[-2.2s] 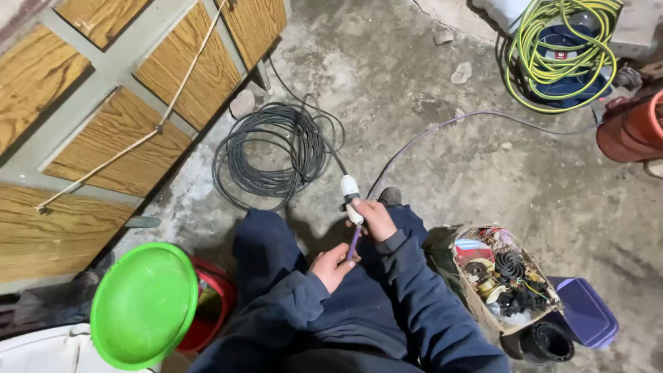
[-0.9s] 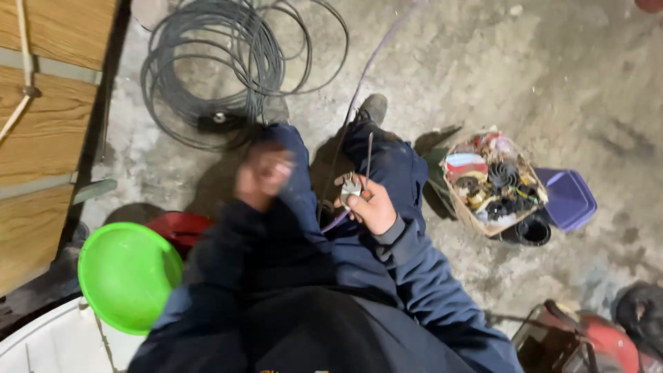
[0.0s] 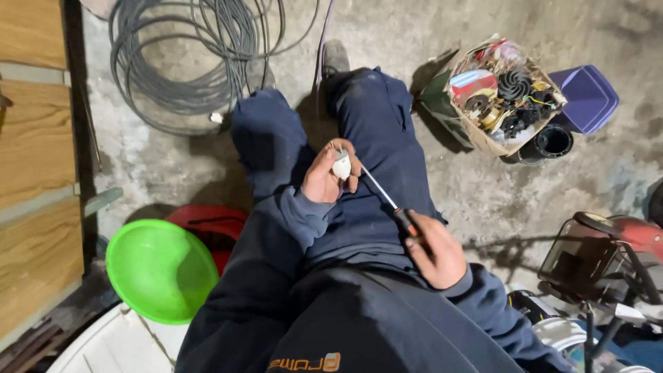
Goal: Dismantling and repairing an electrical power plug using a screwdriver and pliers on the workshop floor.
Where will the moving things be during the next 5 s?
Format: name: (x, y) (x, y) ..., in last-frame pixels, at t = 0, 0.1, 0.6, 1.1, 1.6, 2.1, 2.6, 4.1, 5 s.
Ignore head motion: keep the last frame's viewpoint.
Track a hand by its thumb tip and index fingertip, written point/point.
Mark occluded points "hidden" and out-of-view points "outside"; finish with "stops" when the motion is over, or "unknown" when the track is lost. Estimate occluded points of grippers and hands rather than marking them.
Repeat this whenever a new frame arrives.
white power plug on purple cord: (342, 165) (344, 165) (346, 170) (346, 178) (343, 171) (325, 172) (326, 177) (318, 186) (316, 186)
screwdriver with gray and orange handle: (394, 207) (410, 211) (399, 219) (400, 223) (400, 220) (389, 213) (394, 207) (385, 209) (383, 207)
left hand: (327, 146)/(350, 153) (332, 149)/(354, 153) (337, 150)/(354, 166) (343, 159)/(353, 169) (334, 163)/(349, 166) (324, 169)/(327, 161) (323, 170)/(327, 169) (309, 173)/(324, 174) (305, 174)/(320, 176)
right hand: (414, 242)/(416, 212) (426, 242)/(428, 217) (424, 237)/(415, 223) (425, 241)/(415, 228) (427, 238)/(417, 224) (407, 227)/(399, 211) (407, 224)/(403, 206) (416, 222)/(417, 200) (412, 222)/(417, 197)

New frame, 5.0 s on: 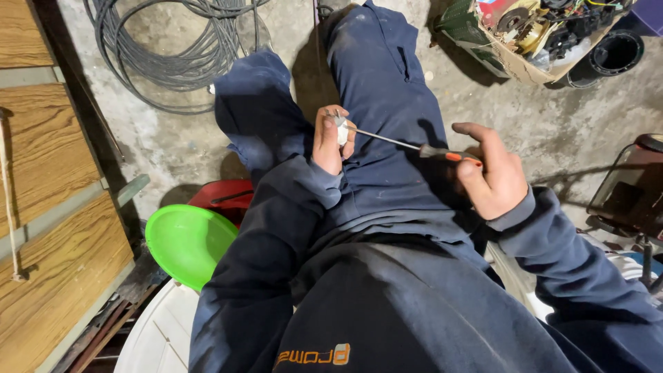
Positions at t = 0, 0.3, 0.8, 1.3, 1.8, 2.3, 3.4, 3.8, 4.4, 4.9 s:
white power plug on purple cord: (341, 130) (341, 130) (345, 130) (341, 131) (345, 130) (344, 126) (345, 124) (353, 122) (358, 122) (364, 124)
screwdriver with gray and orange handle: (418, 148) (419, 152) (423, 148) (420, 150) (427, 147) (424, 145) (426, 145) (433, 148) (438, 151) (431, 151)
left hand: (326, 118)/(345, 116) (326, 117)/(345, 116) (327, 115)/(348, 115) (325, 116)/(344, 115) (328, 115)/(348, 115) (329, 112)/(349, 112) (330, 109)/(349, 108) (338, 106)/(357, 108) (348, 107)/(365, 108) (354, 108)/(369, 108)
right hand: (455, 164)/(463, 131) (446, 178)/(446, 158) (450, 173)/(459, 145) (451, 169)/(453, 149) (462, 161)/(464, 140) (462, 162)/(469, 133) (469, 164)/(462, 143) (470, 164)/(463, 146) (458, 167)/(462, 144) (428, 159)/(435, 144)

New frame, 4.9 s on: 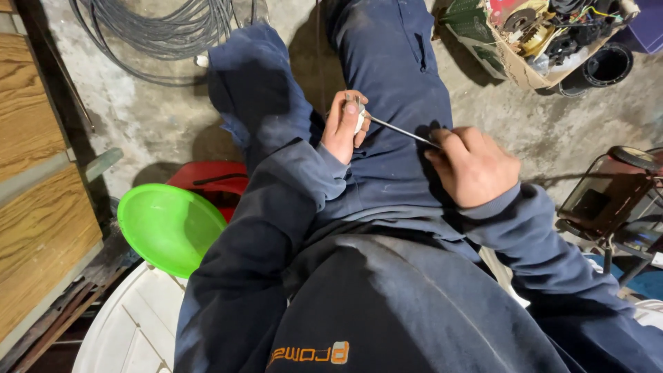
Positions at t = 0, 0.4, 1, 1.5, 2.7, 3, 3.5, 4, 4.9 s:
white power plug on purple cord: (359, 117) (353, 115) (356, 116) (355, 115) (359, 116) (357, 116) (346, 114) (350, 86) (366, 63)
screwdriver with gray and orange handle: (430, 143) (412, 122) (405, 121) (396, 120) (377, 112) (388, 123) (403, 126) (389, 112) (402, 93)
left hand: (349, 100)/(364, 101) (342, 100)/(358, 101) (347, 102)/(359, 99) (346, 101)/(358, 99) (349, 102)/(367, 100) (342, 101)/(364, 101) (372, 120)/(366, 114) (376, 91)/(367, 76) outside
right hand: (426, 151)/(434, 136) (420, 129)/(415, 120) (405, 130)/(406, 119) (399, 126)/(405, 126) (370, 117)/(382, 112) (379, 127)/(382, 115) (387, 122)/(386, 112) (370, 122)/(381, 106) (388, 100)/(395, 88)

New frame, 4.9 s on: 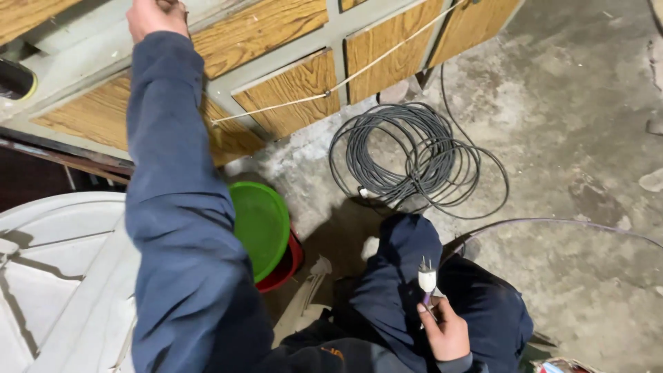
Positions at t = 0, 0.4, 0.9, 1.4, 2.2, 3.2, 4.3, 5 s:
white power plug on purple cord: (427, 278) (431, 279) (427, 265) (444, 297) (437, 330) (461, 310) (439, 273) (476, 355)
screwdriver with gray and orange handle: (431, 313) (435, 312) (432, 298) (482, 330) (495, 352) (500, 317) (461, 333) outside
left hand: (176, 0)/outside (181, 15)/(171, 9) (406, 274)/(423, 243) (441, 299)/(455, 297) (411, 333)/(414, 313) (449, 326)/(457, 323) (436, 294)/(449, 284) (449, 346)/(472, 337)
right hand: (421, 308)/(427, 305) (425, 309)/(431, 305) (422, 299)/(424, 296) (472, 322)/(469, 312) (482, 349)/(486, 341) (486, 296)/(474, 297) (464, 310)/(448, 297) (463, 355)/(478, 348)

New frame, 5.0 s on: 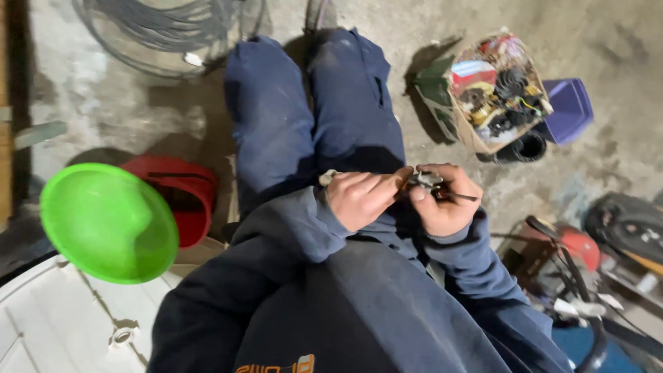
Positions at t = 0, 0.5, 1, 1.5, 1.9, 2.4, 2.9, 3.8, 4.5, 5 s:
white power plug on purple cord: (424, 180) (424, 184) (419, 177) (398, 187) (345, 168) (354, 165) (348, 162) (355, 165) (328, 170) (288, 173)
screwdriver with gray and orange handle: (456, 196) (463, 195) (460, 164) (438, 177) (397, 227) (432, 240) (421, 225) (421, 232) (410, 227) (390, 219)
left hand: (394, 192)/(407, 170) (407, 193)/(411, 174) (399, 196)/(397, 168) (390, 176)/(420, 179) (349, 169)/(352, 160) (364, 153)/(368, 157) (359, 147)/(361, 154) (368, 155)/(368, 161) (350, 160)/(344, 168) (300, 161)/(305, 167)
right hand: (413, 190)/(426, 170) (435, 198)/(438, 163) (445, 176)/(427, 144) (406, 193)/(433, 131) (398, 253)/(410, 219) (443, 252)/(448, 223) (440, 241)/(429, 222) (441, 247)/(427, 229) (423, 243)/(412, 218) (394, 238)/(398, 218)

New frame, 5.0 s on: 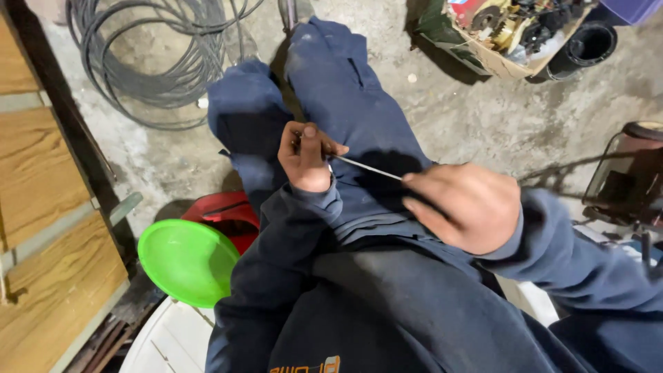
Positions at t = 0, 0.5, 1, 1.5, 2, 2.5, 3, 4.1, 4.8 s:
white power plug on purple cord: (300, 144) (314, 153) (322, 146) stops
screwdriver with gray and orange handle: (403, 179) (399, 174) (390, 182) (387, 184) (388, 178) (392, 177) (393, 178) (396, 185) (399, 183)
left hand: (310, 129)/(318, 134) (292, 134)/(312, 136) (302, 126)/(323, 127) (311, 124)/(329, 132) (310, 124)/(325, 132) (308, 123)/(324, 132) (307, 125)/(324, 134) (314, 122)/(329, 132) (313, 120)/(326, 129)
right hand: (410, 199)/(411, 177) (427, 197)/(426, 176) (426, 216)/(425, 199) (409, 231)/(417, 182) (428, 212)/(405, 176) (410, 221)/(428, 159) (420, 208)/(428, 171) (415, 221)/(427, 185) (422, 207)/(426, 170)

